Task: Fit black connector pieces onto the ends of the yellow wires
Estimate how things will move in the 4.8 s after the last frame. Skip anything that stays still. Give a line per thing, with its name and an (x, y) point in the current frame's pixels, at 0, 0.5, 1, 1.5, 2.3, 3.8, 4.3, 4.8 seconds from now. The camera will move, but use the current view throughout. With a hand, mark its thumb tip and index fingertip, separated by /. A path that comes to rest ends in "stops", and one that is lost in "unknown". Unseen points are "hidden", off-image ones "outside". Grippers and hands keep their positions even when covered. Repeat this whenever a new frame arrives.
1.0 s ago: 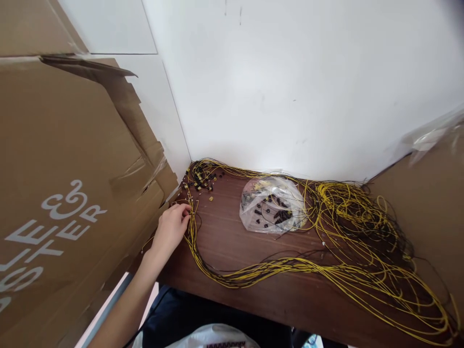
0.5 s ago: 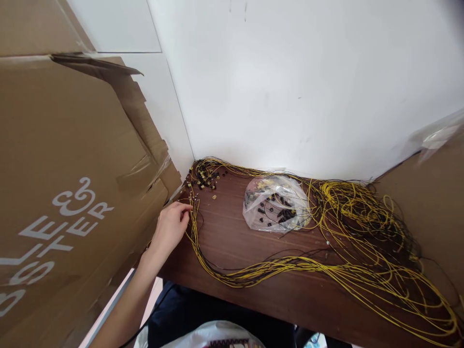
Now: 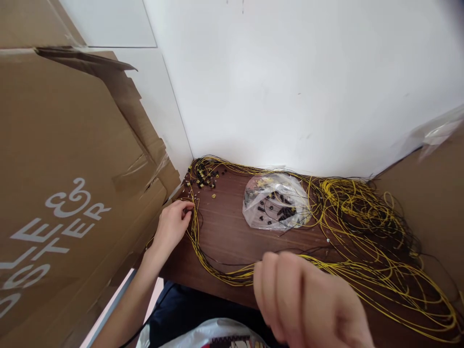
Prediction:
yellow and black wire pair: hidden (209, 215) (232, 224) (236, 210) (235, 204) (211, 225) (218, 242) (211, 220)
left hand: (189, 211)/(195, 207) (207, 215)/(212, 195) (228, 223)/(233, 196) (232, 215)/(234, 215) (240, 201)/(240, 203) (223, 196)/(224, 198) (221, 242)/(209, 252) (199, 182)/(194, 202)
right hand: (317, 334)/outside (230, 218)/(227, 212) (232, 226)/(231, 222) (242, 212)/(240, 211) (234, 221)/(229, 219) (213, 247)/(210, 254) (216, 241)/(214, 247) (220, 242)/(219, 250)

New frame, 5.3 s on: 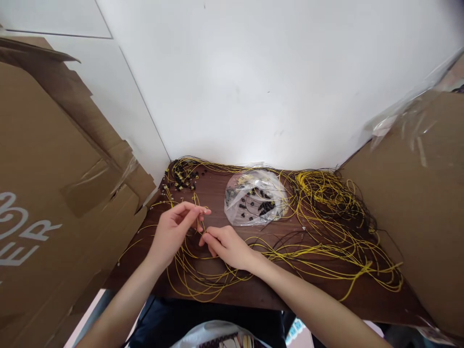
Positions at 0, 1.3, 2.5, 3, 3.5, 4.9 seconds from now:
yellow and black wire pair: (203, 225) (212, 218) (205, 213) (184, 183) (209, 161) (222, 180)
left hand: (202, 209)/(203, 214) (199, 192)/(196, 198) (200, 192)/(196, 190) (156, 132)/(146, 129) unknown
right hand: (204, 236)/(200, 249) (207, 231)/(205, 243) (209, 229)/(206, 240) (210, 228)/(207, 241) (225, 210)/(218, 220) (263, 184)/(261, 203)

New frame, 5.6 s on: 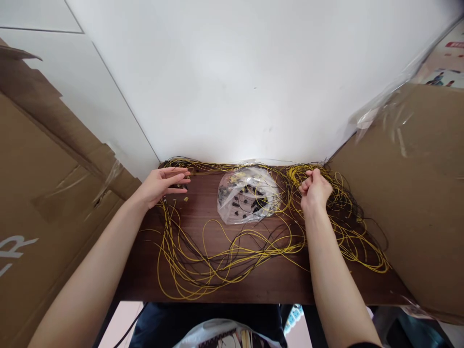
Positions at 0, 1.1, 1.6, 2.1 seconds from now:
yellow and black wire pair: (246, 177) (247, 190) (247, 190) hidden
long bundle of yellow and black wires: (236, 262) (241, 247) (229, 263) (233, 263)
left hand: (189, 177)/(189, 171) (200, 247)/(203, 248) (189, 261)/(193, 259) (219, 214)/(237, 209)
right hand: (317, 165)/(309, 173) (203, 265)/(201, 260) (245, 247)/(250, 258) (226, 217)/(231, 227)

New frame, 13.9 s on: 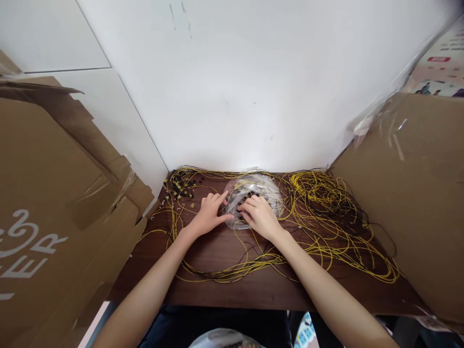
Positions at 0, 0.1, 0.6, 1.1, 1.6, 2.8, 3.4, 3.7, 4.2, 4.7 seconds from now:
yellow and black wire pair: hidden hidden hidden (234, 201) (229, 188) (230, 186) (241, 206) (240, 209) (247, 197) (237, 208)
left hand: (233, 216)/(231, 193) (233, 215)/(231, 196) (231, 214)/(232, 215) (218, 199)/(221, 201) (187, 186)/(189, 186) (182, 189)/(184, 189) (230, 205)/(234, 188) (238, 214)/(246, 209) (229, 207)/(235, 206) (233, 211)/(239, 208)
right hand: (241, 212)/(238, 212) (241, 212)/(238, 212) (239, 213)/(233, 208) (244, 206)/(242, 208) (264, 193)/(263, 195) (276, 188)/(276, 184) (245, 212)/(242, 206) (244, 214)/(241, 209) (262, 195)/(261, 197) (239, 211)/(237, 211)

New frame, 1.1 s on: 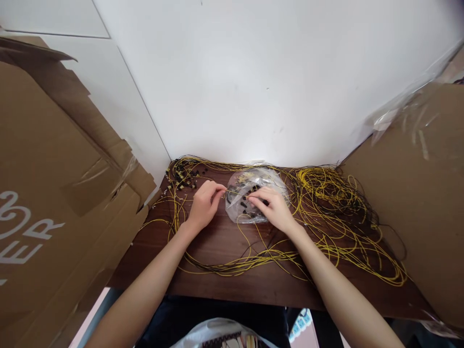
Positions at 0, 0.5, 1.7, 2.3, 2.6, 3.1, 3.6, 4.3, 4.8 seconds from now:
yellow and black wire pair: (239, 193) (235, 179) (235, 178) (247, 199) (245, 203) (253, 191) (242, 202) (229, 216) (229, 215)
left hand: (223, 191)/(225, 193) (190, 175)/(193, 175) (185, 179)/(187, 179) (235, 198)/(241, 180) (243, 207)/(251, 202) (234, 199)/(240, 199) (238, 204)/(244, 201) (225, 201)/(230, 210) (222, 201)/(229, 209)
right hand: (250, 199)/(247, 201) (271, 187)/(270, 189) (285, 182)/(284, 178) (251, 205)/(247, 200) (250, 207)/(246, 203) (269, 189)/(267, 191) (244, 205)/(242, 204) (229, 222)/(233, 226) (230, 223)/(234, 226)

